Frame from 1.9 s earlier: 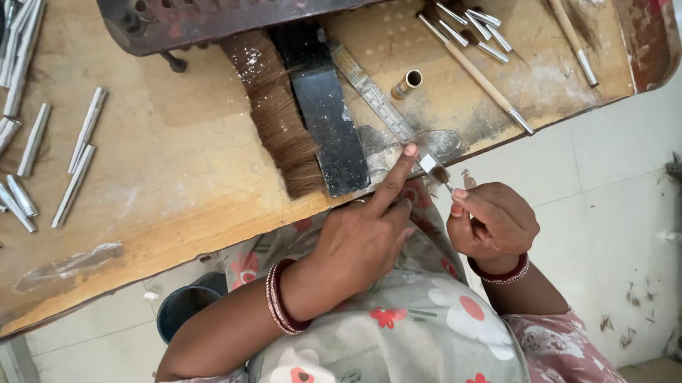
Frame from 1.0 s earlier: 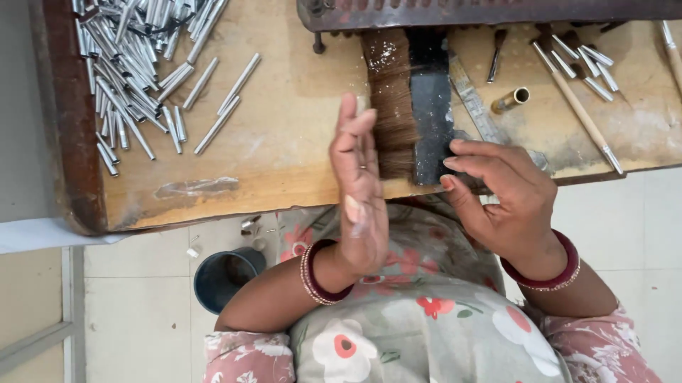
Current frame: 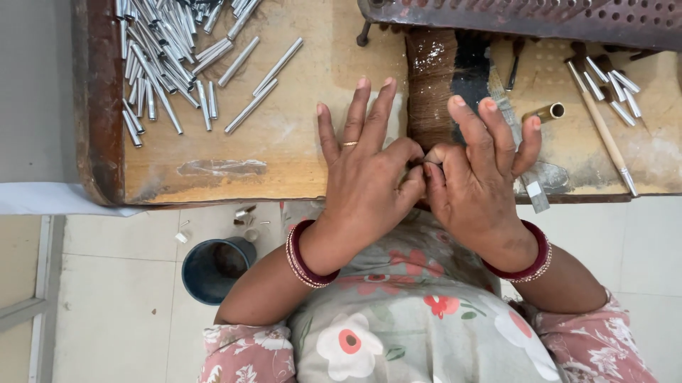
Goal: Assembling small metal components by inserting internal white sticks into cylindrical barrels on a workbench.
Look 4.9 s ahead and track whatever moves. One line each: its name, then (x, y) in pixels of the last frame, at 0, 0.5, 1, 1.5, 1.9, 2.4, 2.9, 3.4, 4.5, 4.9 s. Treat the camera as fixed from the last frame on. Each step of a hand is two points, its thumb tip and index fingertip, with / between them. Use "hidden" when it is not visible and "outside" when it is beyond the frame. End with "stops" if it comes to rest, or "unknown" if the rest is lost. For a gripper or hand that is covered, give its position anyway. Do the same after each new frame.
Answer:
brass tube: (545, 114) (545, 114) (545, 114) (543, 139) (546, 141) (557, 125) (549, 121) (546, 123) (582, 127) (582, 127)
small tuft of brown bristles: (419, 163) (488, 191) (559, 167) (550, 137) (552, 137) (563, 124) (553, 119) (550, 120) (545, 191) (533, 180)
left hand: (416, 174)/(411, 161) (486, 196)/(473, 200) (454, 158)/(454, 164) (531, 146)/(578, 78) (524, 159)/(578, 81) (461, 149)/(448, 158) (401, 124)/(388, 113) (406, 132)/(397, 124) (529, 184)/(519, 192) (520, 189)/(514, 195)
right hand: (432, 160)/(442, 161) (490, 206)/(503, 199) (583, 169)/(574, 166) (565, 133)/(560, 137) (548, 163)/(575, 117) (532, 136)/(556, 119) (529, 128)/(554, 122) (529, 130)/(557, 120) (566, 201)/(560, 176) (533, 190)/(538, 190)

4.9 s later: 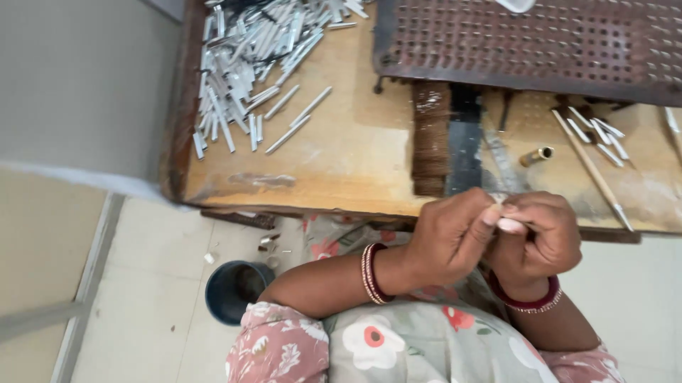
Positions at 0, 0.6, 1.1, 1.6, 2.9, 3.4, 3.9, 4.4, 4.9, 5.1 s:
metal-tipped wooden stick: (591, 169) (591, 169) (591, 169) (591, 169) (591, 169) (591, 169) (507, 224) (519, 206) (589, 166) (589, 166)
silver metal ferrule: hidden hidden (484, 234) (479, 224) (472, 230) (452, 215) (414, 172) (427, 184) (480, 239) (478, 240)
small tuft of brown bristles: (500, 202) (523, 194) (496, 211) (491, 227) hidden hidden hidden hidden hidden hidden
left hand: (485, 207)/(483, 214) (241, 127)/(242, 123) (474, 233)/(484, 218) (463, 223)/(462, 211) (460, 231)/(459, 220) (452, 231)/(456, 217) (411, 180)/(413, 169) (426, 190)/(425, 185) (482, 250)/(473, 230) (460, 229)/(460, 219)
right hand: (503, 212)/(509, 213) (552, 199)/(550, 192) (521, 219)/(515, 210) (511, 224)/(500, 220) (497, 306)/(507, 207) (482, 229)/(487, 213) (506, 229)/(523, 228) (519, 208)/(530, 204) (473, 247)/(479, 231) (471, 252)/(478, 231)

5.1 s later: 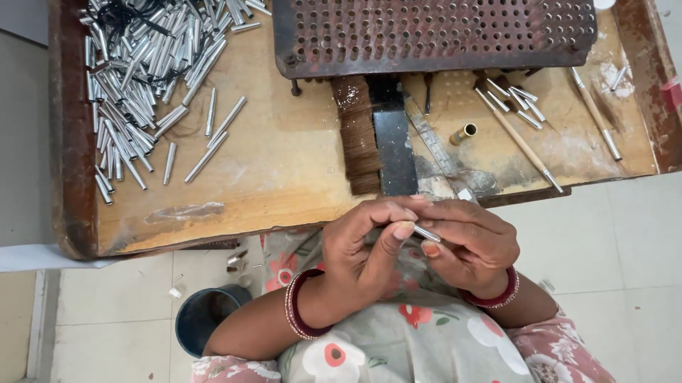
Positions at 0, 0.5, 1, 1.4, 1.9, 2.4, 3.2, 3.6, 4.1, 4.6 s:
silver metal ferrule: (426, 233) (420, 237) (417, 234) (418, 232) (466, 237) (481, 235) (473, 193) (481, 104) stops
left hand: (405, 226)/(406, 215) (393, 217)/(398, 221) (396, 214)/(398, 217) (422, 240)/(421, 231) (447, 259)/(442, 232) (446, 269)/(424, 254) (403, 203)/(398, 183) (370, 207)/(367, 153) (311, 220)/(285, 147) (345, 193)/(345, 158)
right hand: (425, 244)/(429, 220) (425, 250)/(434, 236) (419, 240)/(425, 226) (412, 245)/(426, 234) (470, 241)/(481, 235) (493, 241)/(489, 236) (468, 199)/(474, 187) (415, 201)/(422, 180) (385, 208)/(389, 197) (371, 170)/(385, 174)

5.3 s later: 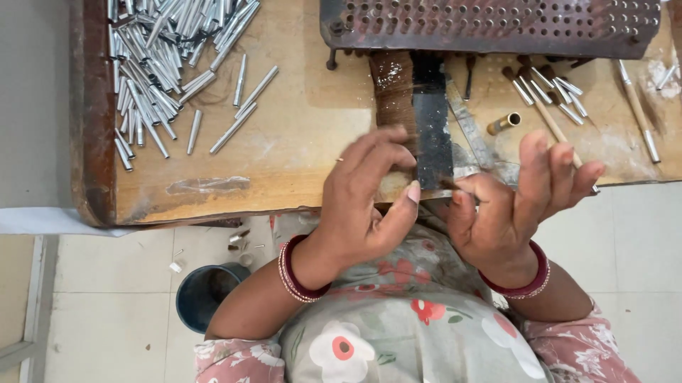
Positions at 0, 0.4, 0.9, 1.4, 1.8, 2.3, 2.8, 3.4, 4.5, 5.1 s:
small tuft of brown bristles: (452, 185) (472, 209) (520, 123) (519, 124) (518, 125) (509, 134) (514, 128) (509, 125) (482, 187) (515, 175)
left hand: (413, 187)/(405, 162) (460, 204)/(452, 208) (491, 214)/(507, 141) (492, 145)/(541, 78) (497, 140)/(516, 60) (347, 142)/(330, 129) (354, 145)/(338, 131) (375, 151)/(361, 137) (480, 194)/(479, 201) (230, 92)/(224, 73)
right hand: (463, 194)/(480, 184) (456, 222)/(463, 191) (532, 120)/(528, 128) (517, 139)/(527, 132) (508, 163)/(576, 99) (481, 143)/(504, 138) (482, 136)/(511, 130) (505, 119)/(515, 126) (483, 191)/(494, 189) (545, 178)/(544, 171)

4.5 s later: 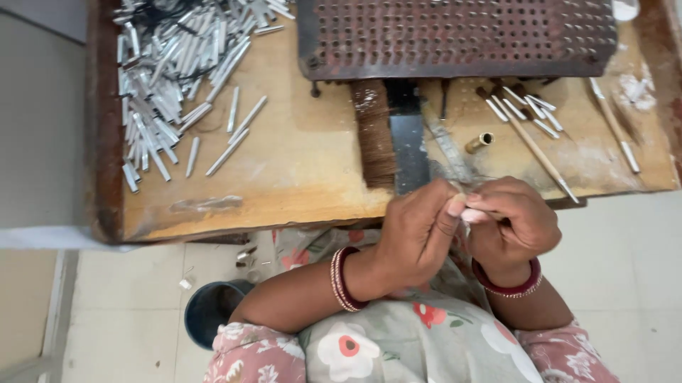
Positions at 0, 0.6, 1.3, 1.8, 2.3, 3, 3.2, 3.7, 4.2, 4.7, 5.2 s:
metal-tipped wooden stick: (534, 148) (534, 148) (534, 148) (534, 148) (534, 148) (534, 148) (534, 148) (534, 148) (534, 148) (562, 146) (468, 222)
silver metal ferrule: hidden hidden (464, 209) (468, 247) (456, 226) (449, 227) (442, 225) (444, 230) (450, 201) (390, 185) (382, 182)
silver metal ferrule: hidden hidden (466, 186) hidden hidden hidden hidden (417, 226) (301, 137) (316, 91) (316, 91)
small tuft of brown bristles: (462, 194) (495, 183) (472, 205) (484, 224) (470, 226) (465, 228) (472, 229) hidden hidden hidden hidden
left hand: (459, 200)/(460, 208) (234, 113)/(229, 96) (458, 234)/(456, 218) (460, 250)/(464, 243) (445, 224)/(445, 214) (438, 226)/(438, 217) (431, 224)/(431, 217) (441, 232)/(439, 221) (346, 157)/(347, 135) (388, 195)/(387, 181) (375, 184)/(377, 175)
right hand: (467, 198)/(478, 197) (523, 185)/(525, 179) (486, 214)/(487, 205) (500, 225)/(502, 216) (487, 226)/(482, 220) (452, 234)/(468, 216) (483, 274)/(496, 200) (470, 295)/(470, 213) (465, 204)/(471, 198) (552, 154)/(571, 149) (476, 226)/(492, 221)

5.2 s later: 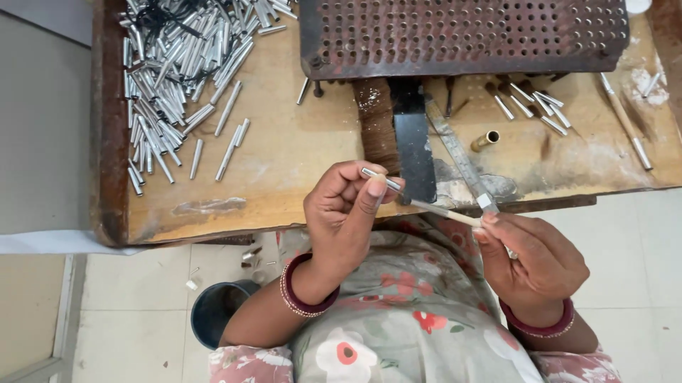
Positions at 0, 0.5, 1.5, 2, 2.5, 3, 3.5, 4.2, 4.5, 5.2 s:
metal-tipped wooden stick: (467, 219) (490, 188) (541, 154) stops
silver metal ferrule: (382, 180) (389, 183) (450, 240) (470, 243) (500, 240) (560, 160) hidden hidden hidden hidden
small tuft of brown bristles: hidden (364, 175) (425, 214) (454, 232) (493, 227) (551, 140) hidden hidden hidden hidden
left hand: (373, 183)/(376, 173) (389, 189)/(387, 181) (423, 227)/(429, 224) (463, 252)/(462, 236) (465, 276)/(447, 255) (414, 195)/(415, 180) (384, 205)/(385, 148) (381, 229)/(365, 138) (350, 221)/(349, 133) (376, 205)/(372, 173)
right hand: (479, 223)/(494, 218) (501, 187)/(510, 183) (455, 249)/(465, 236) (465, 253)/(487, 242) (515, 253)/(510, 242) (571, 178)/(575, 167) (427, 177)/(429, 165) (483, 203)/(448, 137) (466, 209)/(448, 162) (403, 189)/(407, 187)

